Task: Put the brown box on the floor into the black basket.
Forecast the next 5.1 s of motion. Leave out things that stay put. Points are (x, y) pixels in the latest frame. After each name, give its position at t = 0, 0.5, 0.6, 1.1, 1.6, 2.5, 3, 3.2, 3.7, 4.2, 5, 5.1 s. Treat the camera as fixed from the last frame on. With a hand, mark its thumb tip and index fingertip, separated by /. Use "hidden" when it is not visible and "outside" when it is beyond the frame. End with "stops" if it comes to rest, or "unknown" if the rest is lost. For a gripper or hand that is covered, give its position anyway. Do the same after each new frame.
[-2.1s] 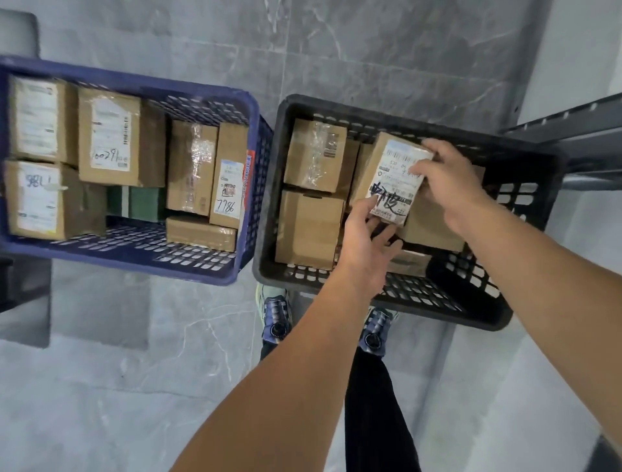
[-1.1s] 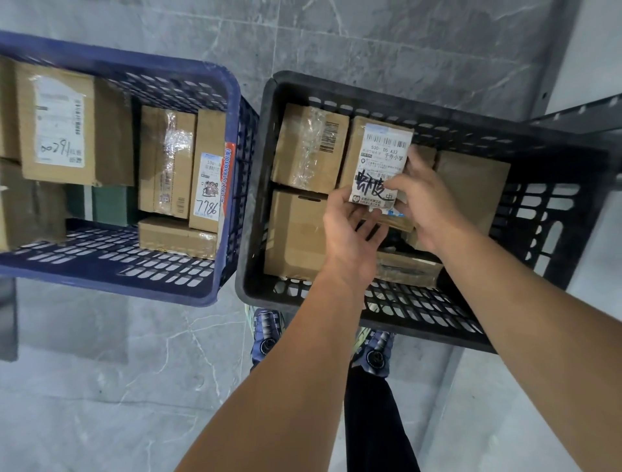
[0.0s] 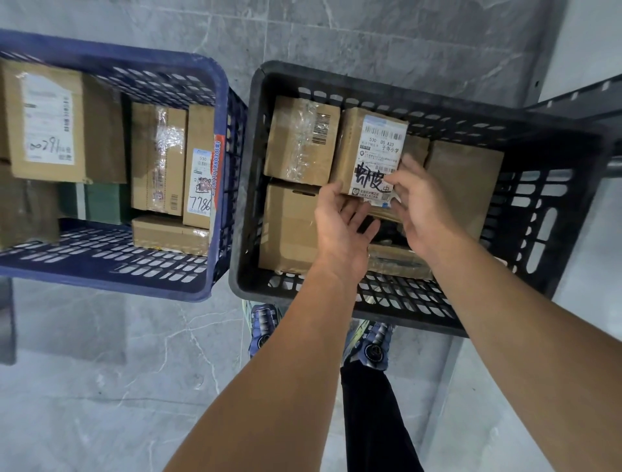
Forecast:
brown box with white label and black handwriting: (372, 158) (411, 160) (411, 160) (411, 160) (411, 160) hidden hidden hidden hidden hidden hidden hidden
left hand: (344, 182)/(362, 182) (358, 197)/(360, 200) (364, 197)/(364, 197) unknown
right hand: (386, 183)/(377, 163) (407, 180)/(404, 169) (426, 185)/(425, 167) unknown

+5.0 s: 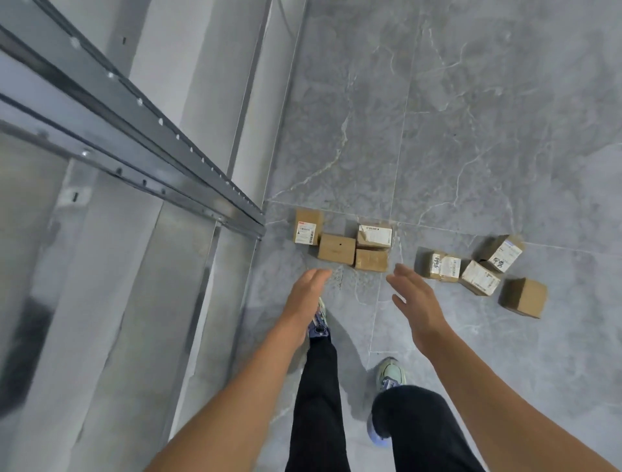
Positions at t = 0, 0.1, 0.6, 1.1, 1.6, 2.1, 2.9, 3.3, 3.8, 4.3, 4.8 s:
plain brown box with a small black hole: (336, 249) (336, 249) (336, 249) (339, 247) (340, 248) (337, 239) (277, 18) outside hidden hidden hidden
left hand: (330, 269)/(331, 271) (327, 252)/(326, 259) (324, 237)/(324, 240) (325, 237)/(325, 243) (330, 238)/(324, 243) (323, 233)/(324, 231) outside outside unknown
right hand: (388, 280)/(389, 265) (376, 268)/(383, 257) (349, 248)/(355, 246) (347, 246)/(349, 248) (346, 247)/(348, 248) (348, 235)/(351, 232) (336, 16)/outside outside unknown

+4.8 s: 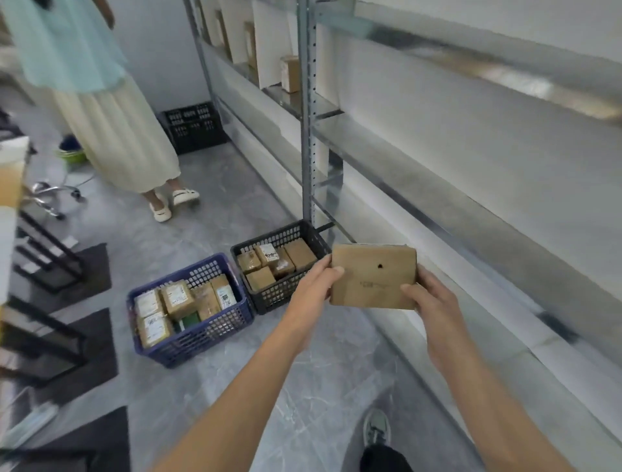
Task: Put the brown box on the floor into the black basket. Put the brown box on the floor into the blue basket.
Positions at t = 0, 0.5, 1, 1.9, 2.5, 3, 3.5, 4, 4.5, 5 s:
plain brown box with a small black hole: (373, 276) (330, 228) (299, 215) (286, 237) (283, 247) (282, 246) (285, 248) (285, 248) (285, 248) hidden
left hand: (341, 269)/(343, 254) (308, 226)/(307, 215) (283, 212)/(283, 209) (280, 237)/(285, 245) (281, 249)/(285, 255) (279, 251)/(284, 254) (275, 240)/(278, 244) (274, 165)/(272, 176) (298, 105)/(305, 117) (371, 124)/(379, 132)
right hand: (403, 287)/(404, 258) (349, 225)/(345, 211) (312, 206)/(311, 200) (286, 230)/(285, 225) (283, 241)/(280, 236) (283, 244)/(280, 237) (284, 233)/(284, 229) (285, 170)/(288, 170) (311, 115)/(324, 116) (380, 129)/(403, 136)

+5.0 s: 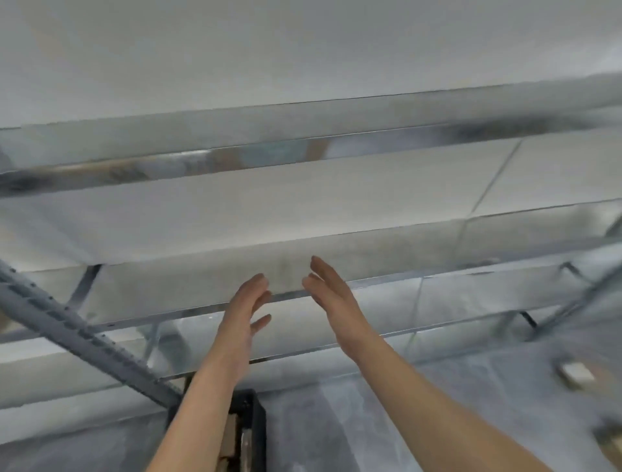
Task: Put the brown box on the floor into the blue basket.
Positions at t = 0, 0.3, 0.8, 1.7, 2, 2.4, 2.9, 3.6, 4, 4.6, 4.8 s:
left hand: (265, 279)/(268, 274) (422, 289)/(419, 285) outside outside outside outside outside outside outside outside outside
right hand: (303, 279)/(309, 256) (467, 294)/(469, 273) outside outside outside outside outside outside outside outside outside

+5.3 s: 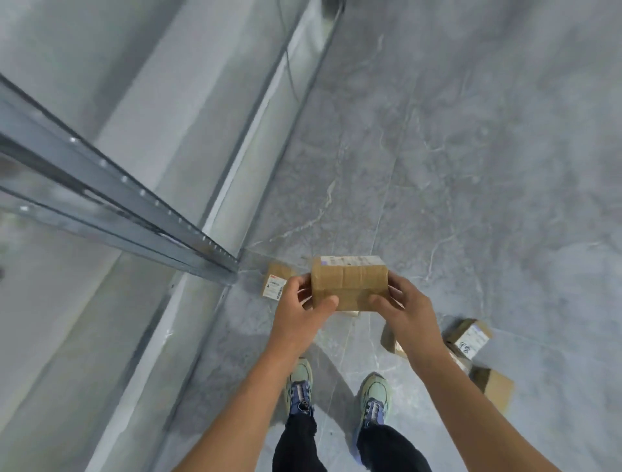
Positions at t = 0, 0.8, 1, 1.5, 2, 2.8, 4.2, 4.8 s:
small taped brown box: (349, 283) outside hidden hidden hidden hidden outside outside
left hand: (333, 301)/(319, 279) outside unknown
right hand: (374, 300)/(378, 271) outside unknown

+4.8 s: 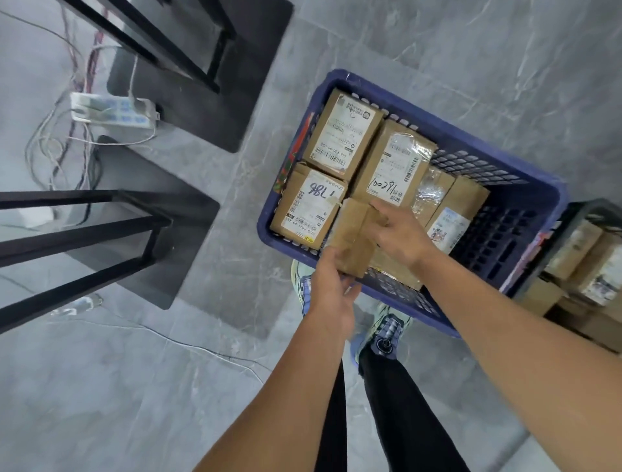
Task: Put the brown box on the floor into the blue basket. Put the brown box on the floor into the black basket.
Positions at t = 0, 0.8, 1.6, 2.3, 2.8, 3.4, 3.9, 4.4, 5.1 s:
left hand: (347, 252)/(355, 256) (346, 238)/(355, 243) (351, 234)/(353, 240) (363, 227)/(369, 228) unknown
right hand: (359, 226)/(355, 201) (358, 221)/(358, 199) (369, 220)/(387, 214) (400, 229)/(395, 222) unknown

